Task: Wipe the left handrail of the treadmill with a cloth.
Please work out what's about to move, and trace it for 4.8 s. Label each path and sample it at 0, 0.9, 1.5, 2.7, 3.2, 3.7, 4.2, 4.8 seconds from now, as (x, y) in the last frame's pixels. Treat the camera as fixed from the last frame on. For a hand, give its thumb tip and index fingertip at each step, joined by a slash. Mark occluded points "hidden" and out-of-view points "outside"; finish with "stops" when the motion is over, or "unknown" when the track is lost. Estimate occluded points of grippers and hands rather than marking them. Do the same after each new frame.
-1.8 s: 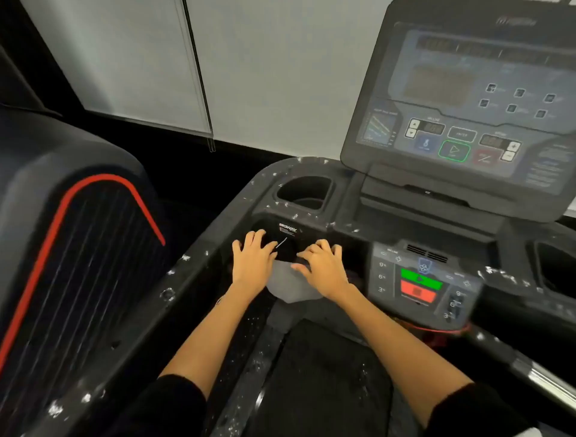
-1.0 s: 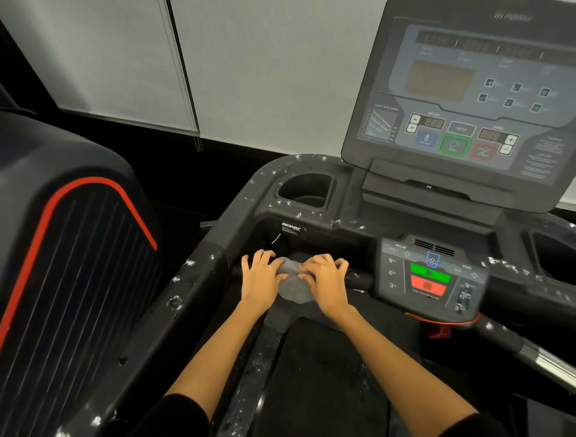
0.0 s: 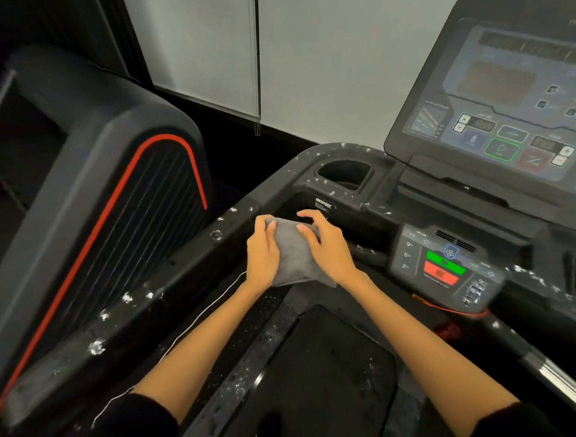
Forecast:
grey cleaning cloth: (295, 253) (242, 279) (213, 268) (181, 302) (146, 315) (152, 368) (150, 345) (193, 426)
left hand: (272, 223)/(277, 224) (219, 289)/(237, 289) (36, 334)/(61, 315) (48, 343)/(74, 333) outside/(34, 317) outside/(27, 313) (5, 353)/(28, 323) (121, 359)/(106, 317)
right hand: (301, 226)/(296, 215) (232, 278)/(224, 275) (155, 283)/(174, 261) (124, 325)/(123, 300) (61, 337)/(65, 324) (94, 390)/(54, 376) (52, 387)/(57, 350) (169, 331)/(179, 310)

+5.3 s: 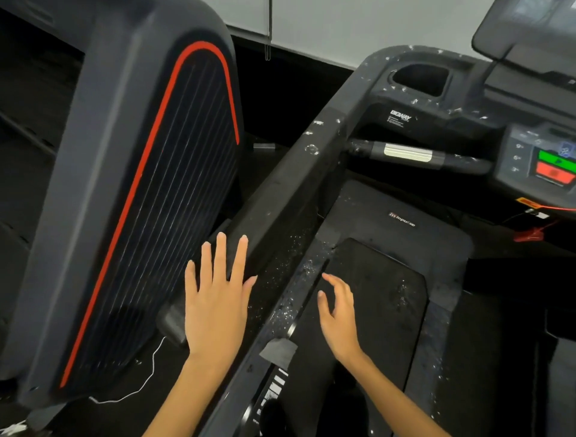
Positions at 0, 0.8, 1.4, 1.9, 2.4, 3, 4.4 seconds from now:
grey cleaning cloth: (279, 352) (279, 352) (275, 345) (283, 323) hidden (183, 283) (223, 143)
left hand: (249, 280)/(235, 239) (282, 310)/(286, 293) (272, 294)/(276, 280) (268, 300)/(273, 279) (299, 283)/(310, 283) (202, 248)/(194, 224) (254, 206)/(240, 183)
right hand: (320, 293)/(321, 274) (284, 331)/(284, 320) (276, 343)/(276, 337) (275, 307)/(278, 307) (307, 292)/(307, 285) (210, 269)/(203, 235) (278, 211)/(269, 198)

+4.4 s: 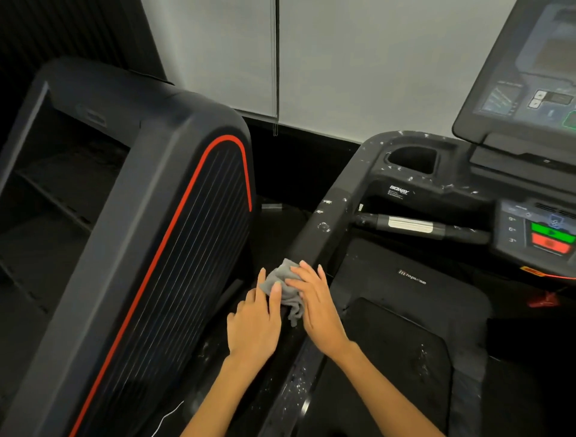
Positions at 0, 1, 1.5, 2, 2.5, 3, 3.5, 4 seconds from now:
grey cleaning cloth: (284, 287) (320, 205) (313, 223) (310, 205) (313, 214) (329, 195) (320, 195) (328, 197)
left hand: (278, 289)/(263, 264) (299, 233)/(292, 227) (294, 236)/(294, 243) (296, 231)/(294, 238) (298, 231)/(295, 233) (311, 217)/(306, 220) (308, 208)/(306, 209) (299, 218)/(295, 205)
right hand: (298, 289)/(289, 275) (326, 207)/(323, 197) (325, 235)/(309, 221) (317, 205)/(310, 204) (325, 226)/(309, 217) (339, 206)/(327, 195) (328, 200)/(316, 194) (342, 204)/(324, 197)

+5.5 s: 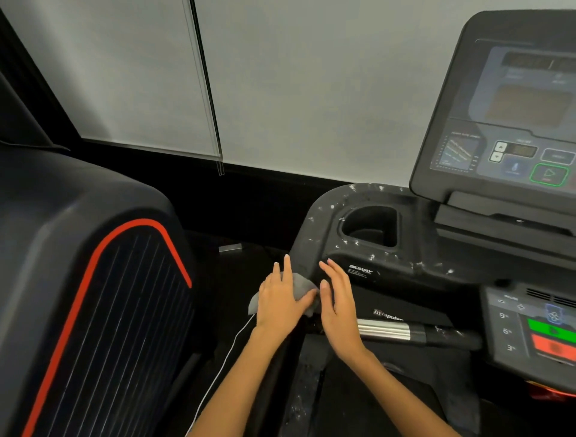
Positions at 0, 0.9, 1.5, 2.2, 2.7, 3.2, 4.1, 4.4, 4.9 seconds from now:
grey cleaning cloth: (290, 294) (291, 279) (291, 247) (291, 236) (300, 222) (274, 282) (274, 292) (289, 293) (331, 308)
left hand: (316, 286)/(284, 252) (313, 313)/(268, 242) (292, 258)/(265, 250) (287, 253)/(290, 265) (283, 258)/(284, 260) (260, 255)/(253, 239) (258, 263)/(265, 254) (282, 275)/(285, 259) (303, 283)/(300, 260)
right hand: (324, 283)/(320, 264) (284, 285)/(282, 272) (301, 245)/(290, 236) (296, 228)/(290, 224) (310, 218)/(303, 215) (266, 302)/(256, 296) (271, 309)/(261, 305) (286, 314)/(271, 303) (343, 313)/(335, 302)

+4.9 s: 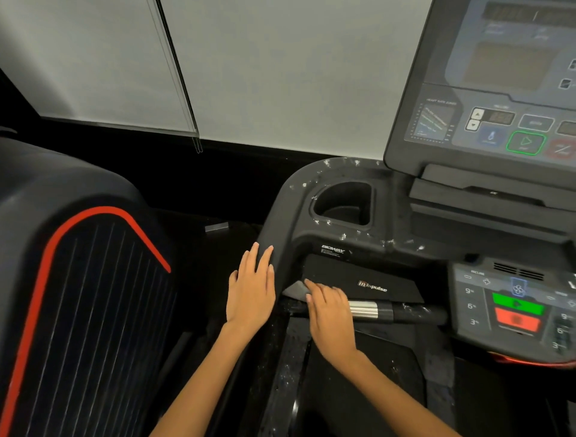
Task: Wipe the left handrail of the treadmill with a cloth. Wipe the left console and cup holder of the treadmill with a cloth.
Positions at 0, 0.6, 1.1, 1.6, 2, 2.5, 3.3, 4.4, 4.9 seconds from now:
grey cleaning cloth: (301, 291) (296, 294) (326, 305) (295, 299) (322, 300) (404, 305) (400, 298) (398, 296) (365, 294)
left hand: (270, 268)/(267, 244) (272, 272)/(269, 244) (272, 271)/(269, 247) (274, 276)/(269, 248) (288, 294)/(292, 267) (349, 296)/(349, 291) (351, 286)/(342, 303) (342, 292)/(341, 285) (345, 288)/(343, 301)
right hand: (311, 296)/(306, 284) (290, 321)/(284, 292) (322, 305)/(332, 294) (281, 307)/(288, 285) (328, 323)/(324, 294) (408, 316)/(410, 297) (413, 319)/(408, 296) (406, 306)/(400, 297) (370, 307)/(364, 295)

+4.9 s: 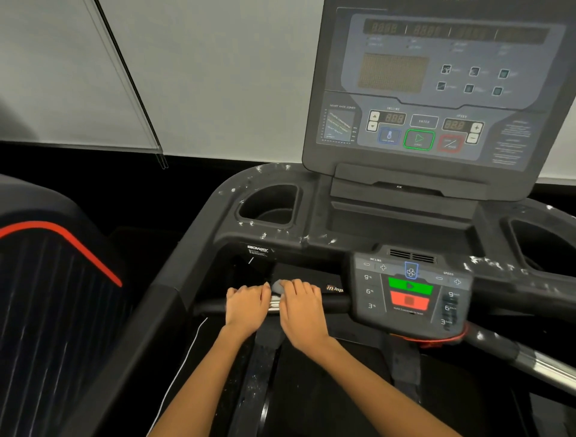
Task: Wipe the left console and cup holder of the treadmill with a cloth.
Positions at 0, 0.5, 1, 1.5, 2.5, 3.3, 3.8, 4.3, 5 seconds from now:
grey cleaning cloth: (280, 288) (282, 305) (285, 227) (272, 225) (260, 226) (262, 227) (241, 221) (244, 198) (237, 190)
left hand: (263, 284)/(265, 298) (267, 275)/(268, 293) (247, 233)/(250, 226) (214, 223)/(211, 205) (213, 229)/(210, 202) (217, 226)/(213, 207) (212, 226)/(211, 208) (210, 211)/(200, 202) (197, 204)/(196, 201)
right hand: (282, 300)/(280, 289) (273, 294)/(270, 277) (291, 225)/(292, 210) (262, 236)/(262, 220) (256, 239)/(245, 221) (261, 237)/(254, 226) (232, 227)/(229, 224) (249, 175)/(245, 174) (222, 178)/(229, 174)

